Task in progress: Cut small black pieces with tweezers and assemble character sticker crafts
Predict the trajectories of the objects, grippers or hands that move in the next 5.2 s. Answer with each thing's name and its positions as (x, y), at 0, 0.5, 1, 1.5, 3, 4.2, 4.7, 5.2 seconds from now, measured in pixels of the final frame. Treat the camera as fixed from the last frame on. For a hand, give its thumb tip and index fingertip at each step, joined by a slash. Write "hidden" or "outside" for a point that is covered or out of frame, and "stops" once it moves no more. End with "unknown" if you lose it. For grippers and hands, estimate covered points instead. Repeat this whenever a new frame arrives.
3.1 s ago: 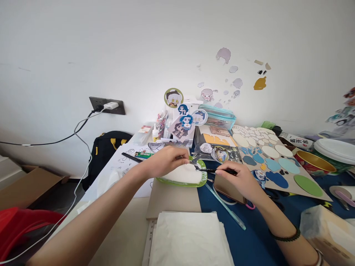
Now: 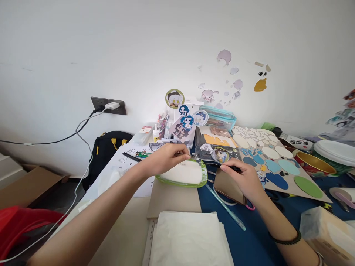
black tweezers: (222, 166) (219, 170) (219, 172) (220, 172) (227, 161) (231, 163) (225, 165) (225, 165)
small black paper cutout: (198, 160) (196, 165) (198, 169) (196, 167) (200, 158) hidden (199, 160) (201, 162)
thin silver tweezers: (191, 156) (190, 161) (191, 165) (190, 163) (191, 155) (189, 147) (192, 155) (193, 156)
left hand: (191, 155)/(186, 162) (191, 160)/(187, 166) (191, 164)/(188, 169) (190, 162)/(186, 168) (183, 155)/(185, 158) (188, 146)/(184, 154) (193, 154)/(187, 161) (193, 155)/(188, 160)
right hand: (222, 166)/(221, 170) (219, 170)/(218, 172) (217, 172)/(217, 176) (219, 172)/(217, 176) (232, 160)/(230, 165) (228, 163)/(228, 170) (225, 166)/(225, 171) (226, 166)/(225, 171)

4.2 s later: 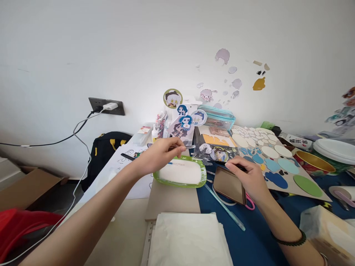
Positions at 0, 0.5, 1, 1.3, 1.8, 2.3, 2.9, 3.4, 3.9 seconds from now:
black tweezers: (230, 163) (224, 165) (224, 165) (224, 165) (225, 166) (222, 171) (221, 172) (219, 173) (221, 170)
small black paper cutout: hidden (198, 161) (200, 162) (200, 163) (200, 163) (198, 169) (200, 172) (199, 170) (200, 166)
thin silver tweezers: (187, 148) (191, 156) (192, 156) (192, 156) (192, 158) (192, 163) stops
left hand: (186, 146)/(182, 154) (191, 154)/(185, 162) (191, 155)/(187, 161) (191, 155)/(187, 163) (191, 156)/(186, 164) (192, 161)/(186, 169) stops
right hand: (227, 163)/(227, 170) (224, 166)/(224, 171) (225, 166)/(224, 171) (224, 166)/(223, 171) (225, 166)/(224, 171) (221, 171)/(219, 174) (219, 170)/(219, 176) (219, 172)/(218, 177) (221, 169)/(220, 174)

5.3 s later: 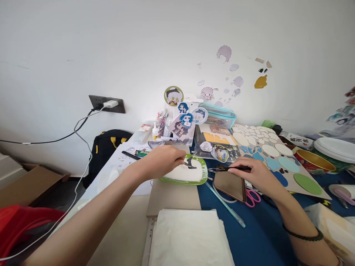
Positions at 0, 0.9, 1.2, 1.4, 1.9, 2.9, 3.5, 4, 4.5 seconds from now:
black tweezers: (232, 168) (220, 172) (220, 171) (218, 172) (224, 167) (221, 170) (225, 168) (234, 163) (233, 163)
small black paper cutout: (190, 163) (197, 170) (196, 170) (197, 171) (200, 166) (201, 166) (197, 161) (195, 161) (192, 162)
thin silver tweezers: (185, 159) (190, 167) (189, 166) (190, 168) (192, 160) (194, 161) (190, 156) (188, 156) (185, 155)
left hand: (183, 160)/(176, 167) (186, 162)/(180, 171) (187, 163)/(178, 171) (189, 165)/(181, 172) (192, 159)/(185, 166) (194, 158)/(187, 167) (189, 156)/(183, 164) (187, 156)/(182, 163) (185, 156)/(180, 163)
right hand: (230, 168)/(229, 173) (220, 172)/(218, 176) (220, 172)/(218, 174) (218, 172)/(216, 175) (223, 168)/(221, 171) (220, 169)/(219, 174) (223, 168)/(222, 172) (231, 164)/(230, 168) (230, 162)/(230, 166)

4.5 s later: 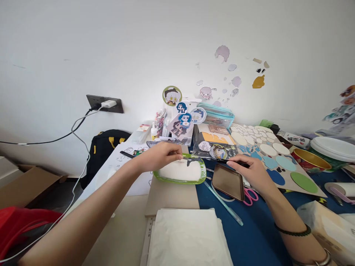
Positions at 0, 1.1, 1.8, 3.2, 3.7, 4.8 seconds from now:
black tweezers: (231, 162) (219, 171) (230, 160) (228, 162) (224, 165) (223, 165)
small black paper cutout: (190, 161) (193, 168) hidden (199, 159) (200, 164) (201, 162)
thin silver tweezers: (183, 154) (187, 163) (185, 145) (191, 152) (193, 156) (193, 154)
left hand: (184, 156)/(178, 163) (185, 160)/(178, 168) (183, 146)/(179, 153) (189, 150)/(185, 158) (191, 153)/(188, 162) (191, 153)/(188, 162)
right hand: (228, 161)/(228, 166) (219, 172)/(217, 175) (228, 161)/(227, 166) (229, 161)/(227, 165) (223, 165)/(222, 170) (223, 165)/(221, 170)

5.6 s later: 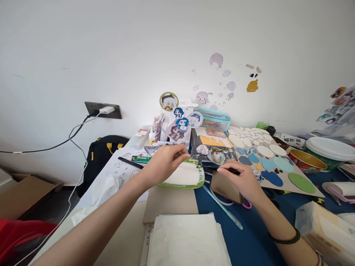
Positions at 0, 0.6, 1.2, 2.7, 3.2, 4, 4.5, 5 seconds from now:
black tweezers: (220, 169) (219, 170) (226, 170) (230, 166) (227, 185) (204, 224) (200, 230) outside
small black paper cutout: (198, 161) (196, 159) (193, 156) (204, 164) (202, 186) outside outside outside
thin silver tweezers: (190, 155) (188, 153) (186, 152) (189, 158) (162, 166) (157, 176) stops
left hand: (189, 153)/(185, 162) (188, 152)/(183, 160) (186, 151)/(182, 159) (187, 157)/(184, 162) (159, 169)/(158, 178) (154, 183)/(155, 182) stops
right hand: (219, 169)/(218, 174) (217, 171)/(217, 175) (224, 171)/(224, 175) (228, 166)/(229, 168) (224, 186)/(226, 191) (204, 224)/(210, 225) (204, 222)/(207, 226) outside

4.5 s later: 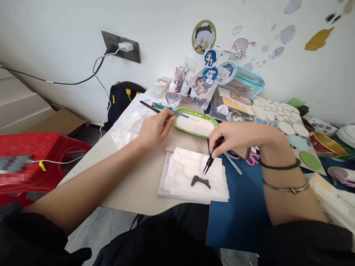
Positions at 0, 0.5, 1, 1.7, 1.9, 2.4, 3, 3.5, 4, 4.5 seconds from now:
black tweezers: (211, 159) (220, 203) (214, 201) (222, 204) (229, 202) (220, 193) (220, 200) (201, 194) (215, 200) (209, 198)
thin silver tweezers: (175, 115) (176, 115) (175, 114) (174, 113) (174, 113) (171, 114) (171, 114) (171, 113) (172, 115) (185, 142)
left hand: (174, 118)/(173, 120) (173, 119)/(173, 120) (172, 118)/(172, 119) (170, 117)/(171, 118) (170, 117)/(170, 117) (169, 117)/(169, 118) (169, 117)/(169, 118) (170, 117)/(169, 118) (170, 117)/(170, 119) (186, 145)/(177, 148)
right hand: (216, 154)/(217, 158) (225, 216)/(215, 202) (218, 209)/(210, 195) (226, 214)/(219, 201) (232, 216)/(227, 205) (224, 209)/(216, 212) (230, 225)/(222, 203) (213, 221)/(205, 198) (220, 228)/(218, 201) (215, 223)/(211, 199)

